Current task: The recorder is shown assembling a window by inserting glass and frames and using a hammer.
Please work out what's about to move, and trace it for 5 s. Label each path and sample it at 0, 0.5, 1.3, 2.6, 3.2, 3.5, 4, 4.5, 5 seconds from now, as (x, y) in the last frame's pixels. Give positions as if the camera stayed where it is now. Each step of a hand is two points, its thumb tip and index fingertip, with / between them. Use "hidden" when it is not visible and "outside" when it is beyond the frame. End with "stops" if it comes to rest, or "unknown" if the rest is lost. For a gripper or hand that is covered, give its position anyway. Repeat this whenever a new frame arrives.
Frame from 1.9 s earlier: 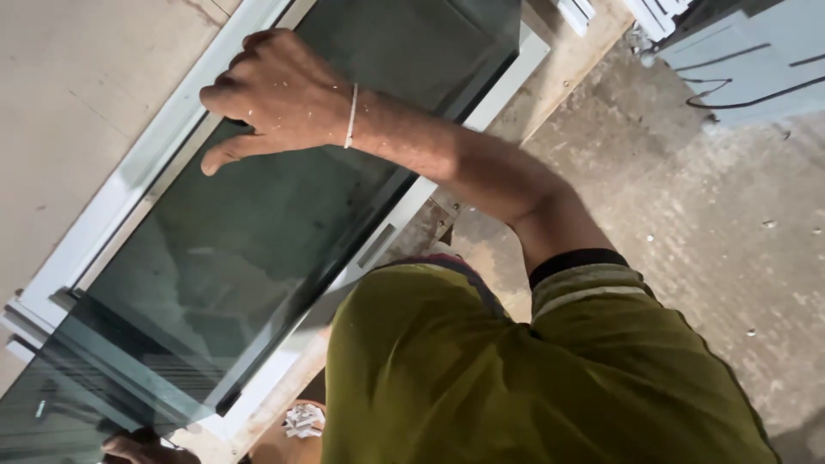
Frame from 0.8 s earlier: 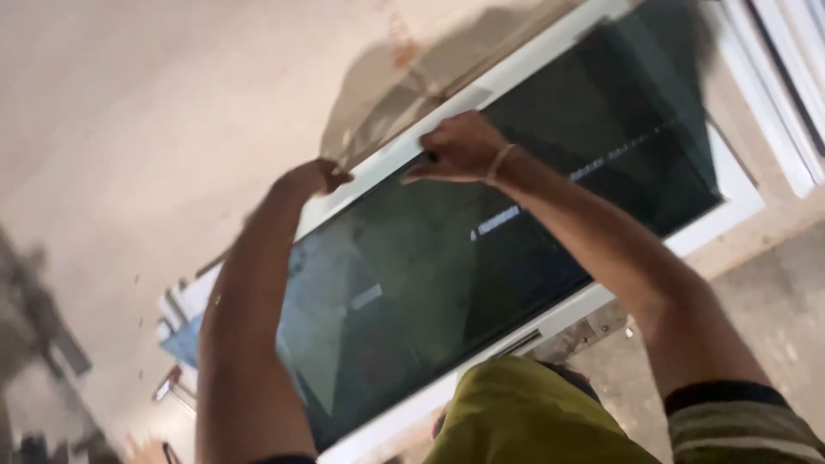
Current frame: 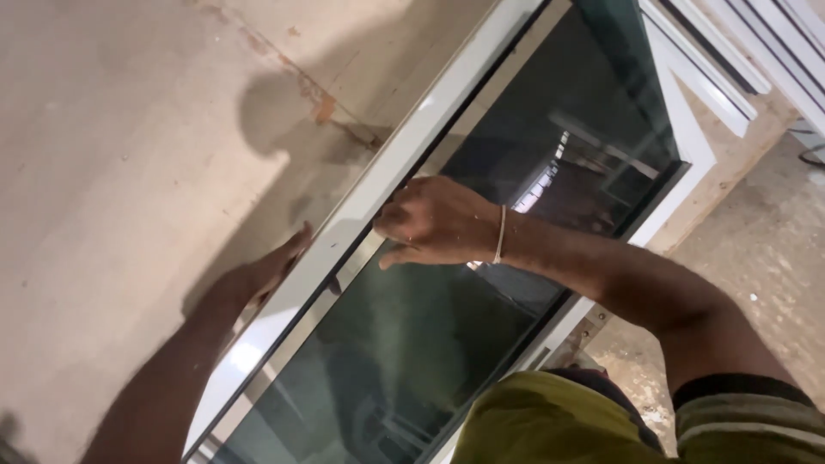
dark tinted glass pane: (470, 264) (437, 257) (437, 257) (416, 283) (390, 311) (393, 311) (402, 316) (400, 307) (385, 337)
white window frame: (445, 245) (431, 247) hidden (409, 308) (384, 321) (388, 321) (398, 328) (398, 314) (385, 337)
left hand: (305, 232)/(310, 248) (325, 253)/(317, 248) unknown
right hand: (390, 267)/(384, 226) (422, 289)/(436, 269) (479, 344)/(478, 328) (470, 441)/(446, 402) (454, 461)/(427, 412) outside/(422, 415) outside/(407, 439) outside/(407, 440) outside/(406, 453)

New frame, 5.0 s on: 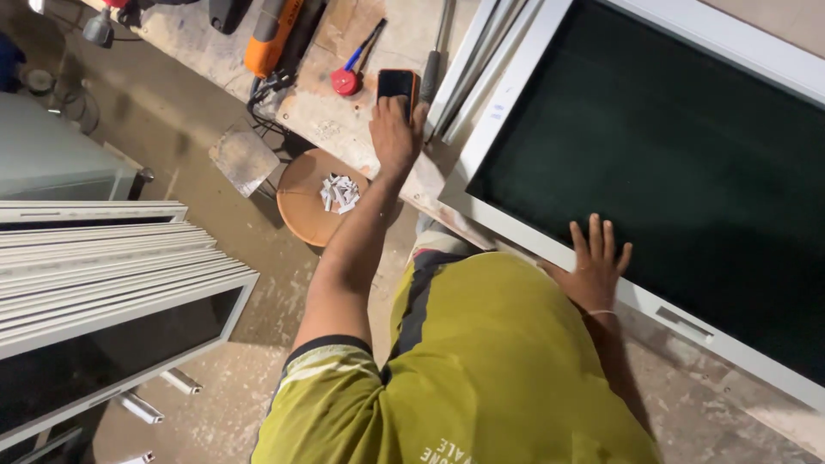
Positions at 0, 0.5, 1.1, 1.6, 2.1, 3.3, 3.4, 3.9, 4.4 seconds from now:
red-tipped mallet hammer: (438, 45) (438, 45) (440, 28) (575, 100) (577, 245) (589, 231) (586, 232) (547, 236) (536, 234)
phone in orange case: (396, 97) (405, 86) (358, 32) stops
small red tape measure: (344, 81) (345, 80) (316, 46) stops
blue pen: (365, 45) (370, 46) (335, 6) stops
white glazing bead strip: (496, 67) (496, 67) (496, 67) (496, 67) (497, 64) (529, 129) (529, 128) (530, 125) (534, 113)
left hand: (423, 111)/(402, 100) (402, 113)/(375, 70) (443, 61)/(427, 40) (471, 55)/(464, 39) (496, 64)/(487, 74) (540, 115)/(550, 84) (540, 113)/(551, 82) (537, 122)/(548, 97) (458, 153)/(528, 146)
right hand: (541, 261)/(574, 225) (505, 201)/(536, 184) (481, 166)/(504, 153) (513, 123)/(508, 120) (528, 243)/(519, 253) (539, 230)/(534, 236) (537, 232)/(533, 237) (506, 245)/(508, 250) (500, 250)/(508, 253)

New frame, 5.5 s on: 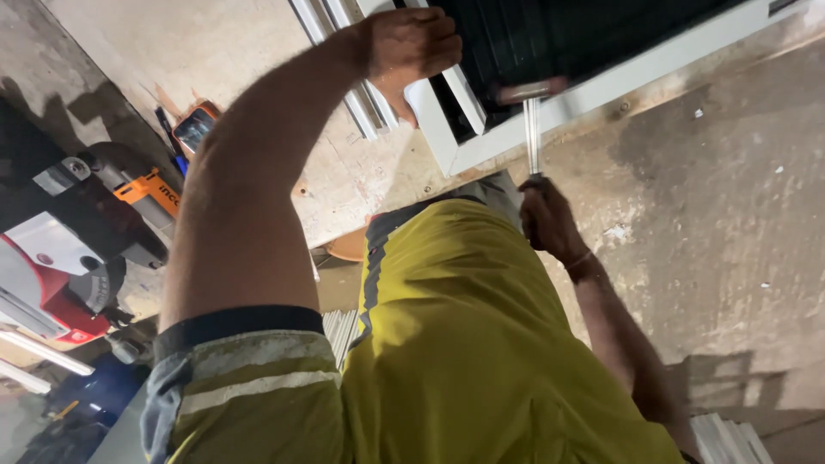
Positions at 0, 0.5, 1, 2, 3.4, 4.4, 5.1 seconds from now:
red-tipped mallet hammer: (535, 155) (510, 161) (501, 163) outside outside outside outside
white glazing bead strip: (438, 45) (431, 53) (425, 53) outside outside outside outside
left hand: (405, 121)/(444, 50) (403, 119)/(429, 53) (404, 123)/(431, 61) (363, 52)/outside (411, 42)/outside outside outside
right hand: (529, 194)/(521, 195) (514, 196)/(516, 201) (506, 202)/(508, 197) outside outside outside outside

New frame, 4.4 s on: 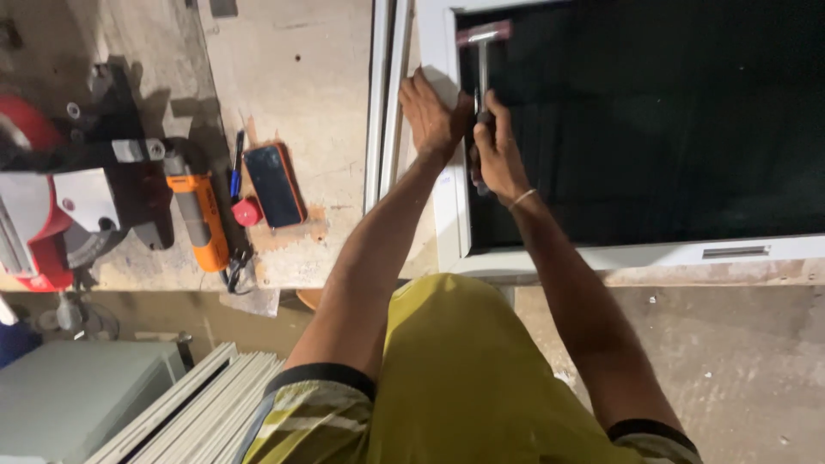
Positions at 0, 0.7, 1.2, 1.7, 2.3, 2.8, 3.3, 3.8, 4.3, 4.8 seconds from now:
red-tipped mallet hammer: (482, 97) (513, 83) (492, 88) (530, 144) (506, 173) (477, 229) (533, 256) (516, 284) (505, 290) (638, 341)
white glazing bead strip: (458, 133) (456, 132) (457, 137) (452, 143) (454, 146) (457, 153) (457, 162) (458, 155) (460, 148) (461, 141)
left hand: (464, 98)/(419, 66) (462, 96)/(417, 66) (463, 95)/(418, 64) (465, 169)/(419, 137) (466, 179)/(420, 144) (465, 117)/(420, 84) (464, 118)/(420, 90) unknown
right hand: (503, 113)/(525, 83) (492, 109)/(506, 79) (486, 108)/(508, 72) (506, 159)/(525, 129) (479, 205)/(498, 175) (480, 253)/(497, 221) (491, 279)/(510, 256) (476, 312)/(497, 285) (471, 319)/(493, 291) (600, 355)/(636, 343)

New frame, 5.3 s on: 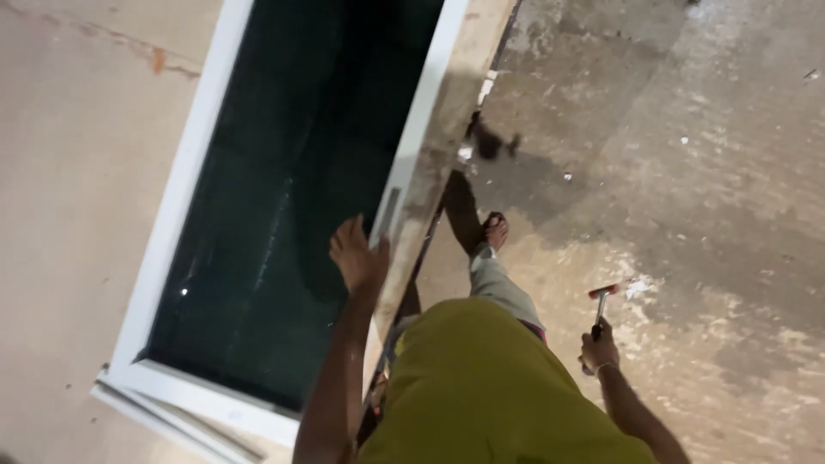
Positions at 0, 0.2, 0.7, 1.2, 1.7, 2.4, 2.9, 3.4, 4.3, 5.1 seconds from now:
red-tipped mallet hammer: (599, 320) (631, 286) (667, 167) outside outside outside outside outside outside outside
white glazing bead strip: hidden hidden outside outside outside (369, 1) (393, 12) (387, 8) outside outside
left hand: (382, 239)/(357, 222) (424, 177)/(394, 155) (431, 113)/(411, 103) outside outside outside/(325, 2) outside/(361, 0) outside/(347, 6) outside/(336, 7) outside/(323, 4)
right hand: (586, 335)/(602, 318) (618, 305)/(634, 287) (657, 180)/(672, 161) (659, 27)/outside outside outside outside outside outside outside

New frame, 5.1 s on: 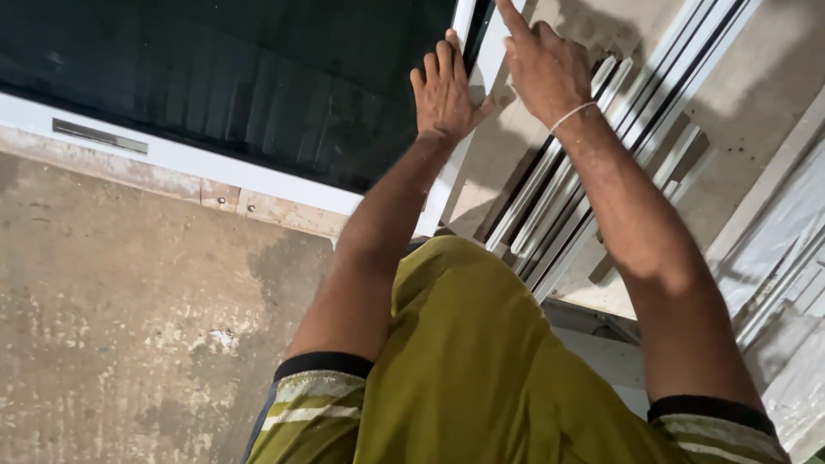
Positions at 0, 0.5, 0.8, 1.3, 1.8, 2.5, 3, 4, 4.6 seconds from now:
red-tipped mallet hammer: (518, 23) outside outside (499, 8) outside (599, 92) (488, 204) (519, 55) (537, 111)
white glazing bead strip: (449, 84) (452, 85) (447, 83) (455, 96) (452, 96) (433, 120) (437, 122) (454, 77) (418, 113)
left hand: (492, 101)/(444, 32) (495, 96)/(453, 27) (507, 106)/(455, 3) (500, 104)/(473, 9) (504, 104)/(463, 7) (458, 53)/(453, 55) (466, 71)/(461, 69) (457, 86)/(446, 51) (426, 73)/(419, 46)
right hand: (506, 47)/outside (525, 35)/outside (526, 34)/outside (530, 68)/(518, 4) (537, 51)/outside (589, 111)/(606, 74) (491, 233)/(497, 212) (506, 75)/(528, 38) (521, 128)/(548, 92)

